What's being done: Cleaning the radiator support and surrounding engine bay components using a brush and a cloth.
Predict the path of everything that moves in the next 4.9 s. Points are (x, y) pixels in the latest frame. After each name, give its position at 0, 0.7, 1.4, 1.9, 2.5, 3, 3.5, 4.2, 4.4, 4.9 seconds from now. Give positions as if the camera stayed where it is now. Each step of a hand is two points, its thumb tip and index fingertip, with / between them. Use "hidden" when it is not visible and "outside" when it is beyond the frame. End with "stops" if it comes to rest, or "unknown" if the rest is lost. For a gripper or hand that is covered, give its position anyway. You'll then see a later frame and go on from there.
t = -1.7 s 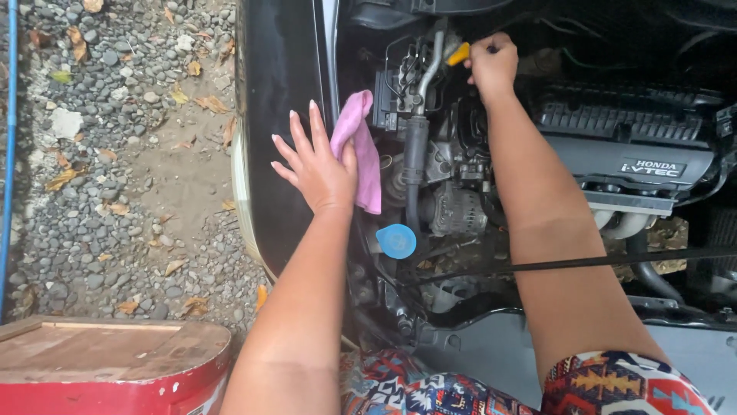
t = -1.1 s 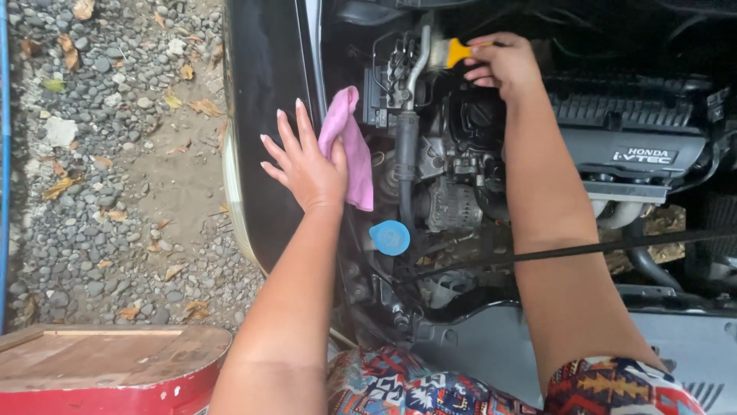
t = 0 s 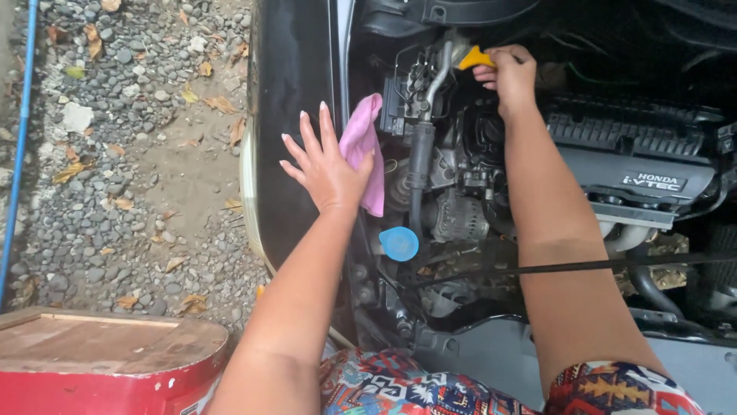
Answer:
yellow-handled paintbrush: (476, 58) (466, 51) (455, 43) (448, 102) (457, 36) (413, 73) (416, 73) (418, 75) (422, 59) (401, 84)

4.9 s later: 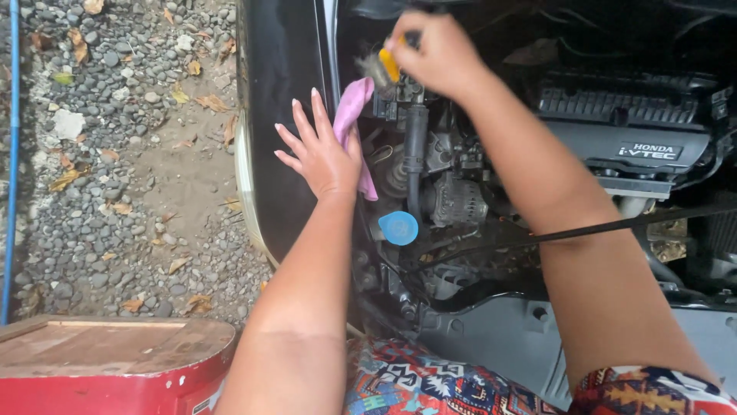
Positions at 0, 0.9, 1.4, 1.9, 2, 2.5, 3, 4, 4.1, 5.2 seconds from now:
yellow-handled paintbrush: (389, 62) (386, 101) (392, 113) (405, 98) (398, 106) (406, 80) (399, 88) (452, 132) (455, 132) (452, 81)
right hand: (390, 43)/(393, 44) (390, 116)/(387, 107) (400, 114)/(400, 107) (407, 112)/(408, 104) (400, 118)/(404, 112) (403, 74)/(408, 76) (405, 71)/(408, 78) (486, 132)/(472, 135) (492, 134)/(477, 136) (476, 71)/(465, 78)

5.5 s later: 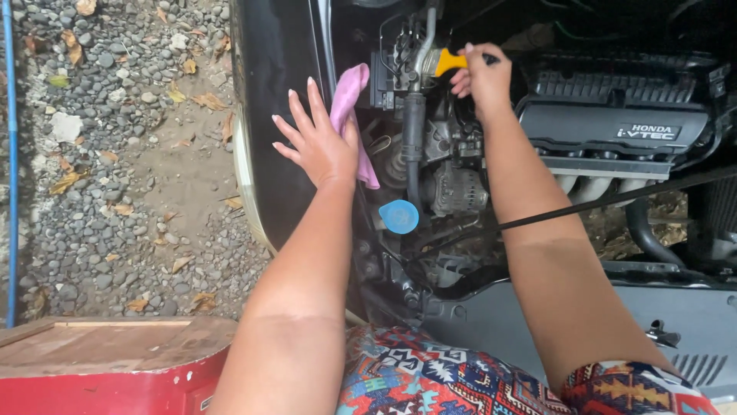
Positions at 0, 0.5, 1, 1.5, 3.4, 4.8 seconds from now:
yellow-handled paintbrush: (448, 61) (447, 49) (431, 8) (446, 4) (430, 12) hidden
right hand: (471, 42)/(463, 52) (444, 40)/(454, 44) (432, 21)/(435, 18) (450, 20)/(447, 10) (416, 8)/(424, 15) outside

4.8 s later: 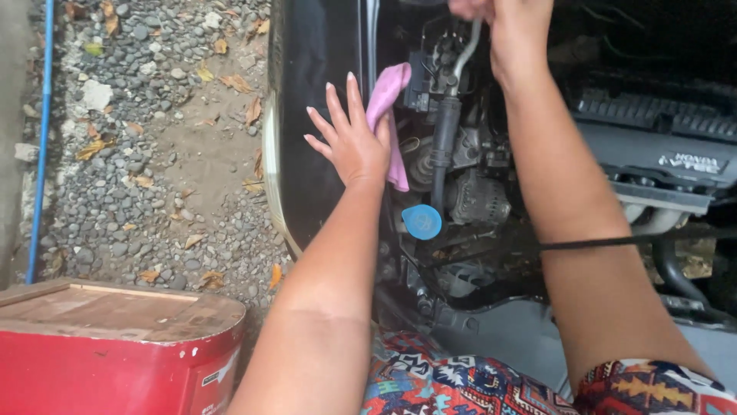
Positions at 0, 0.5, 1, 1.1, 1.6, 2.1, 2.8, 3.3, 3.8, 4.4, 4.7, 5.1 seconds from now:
yellow-handled paintbrush: hidden hidden hidden hidden hidden hidden (473, 110) (541, 291) (463, 312) (591, 318) (572, 316) (638, 333)
pink cloth: (386, 111) (386, 112) (387, 112) (386, 109) (388, 113) (382, 109) (352, 125) (310, 208) (380, 203) (364, 204) stops
left hand: (384, 119)/(349, 80) (382, 118)/(350, 79) (381, 117)/(348, 78) (379, 117)/(348, 77) (382, 118)/(351, 77) (381, 115)/(350, 75) (312, 122)/(301, 105) (276, 213)/(265, 184) (382, 235)/(408, 213) (371, 248)/(401, 220) stops

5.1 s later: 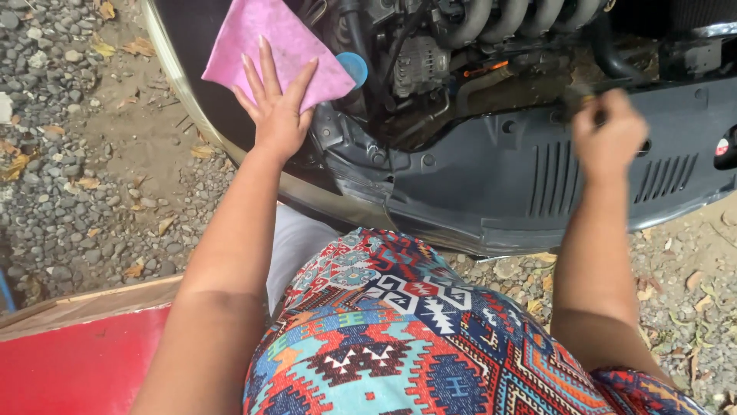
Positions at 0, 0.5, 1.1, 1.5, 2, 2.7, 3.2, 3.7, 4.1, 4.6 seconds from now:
yellow-handled paintbrush: (588, 104) (581, 134) (592, 134) (595, 124) (593, 138) (556, 113) (584, 141) (545, 168) (547, 159) (562, 103)
pink cloth: (274, 55) (272, 46) (272, 51) (272, 48) (272, 47) (272, 45) (268, 46) (267, 48) (266, 48) (264, 68)
left hand: (305, 111)/(316, 60) (306, 111)/(317, 59) (307, 110)/(315, 60) (303, 113)/(313, 62) (304, 111)/(312, 60) (310, 106)/(312, 59) (307, 107)/(307, 58) (307, 103)/(305, 55) (307, 102)/(303, 55) (309, 102)/(293, 55)
right hand: (592, 106)/(596, 113) (606, 139)/(602, 144) (615, 138)/(609, 144) (626, 126)/(619, 134) (626, 140)/(620, 152) (588, 123)/(574, 122) (574, 154)/(575, 149) (524, 183)/(532, 173) (531, 176)/(538, 165) (560, 118)/(561, 107)

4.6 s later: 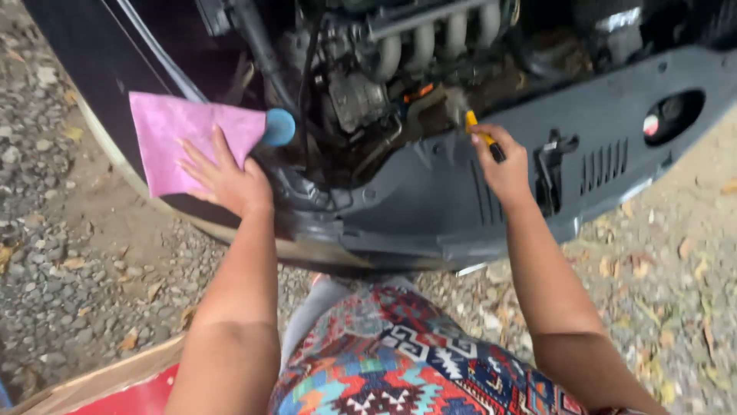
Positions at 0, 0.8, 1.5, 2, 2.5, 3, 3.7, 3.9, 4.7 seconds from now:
yellow-handled paintbrush: (472, 121) (458, 35) (446, 73) (446, 56) (443, 70) (509, 13) outside outside (418, 10)
right hand: (474, 135)/(471, 125) (462, 36)/(461, 36) (449, 66)/(451, 64) (442, 71)/(445, 62) (449, 67)/(451, 72) (513, 21)/(512, 20) outside outside (430, 22)/(430, 15)

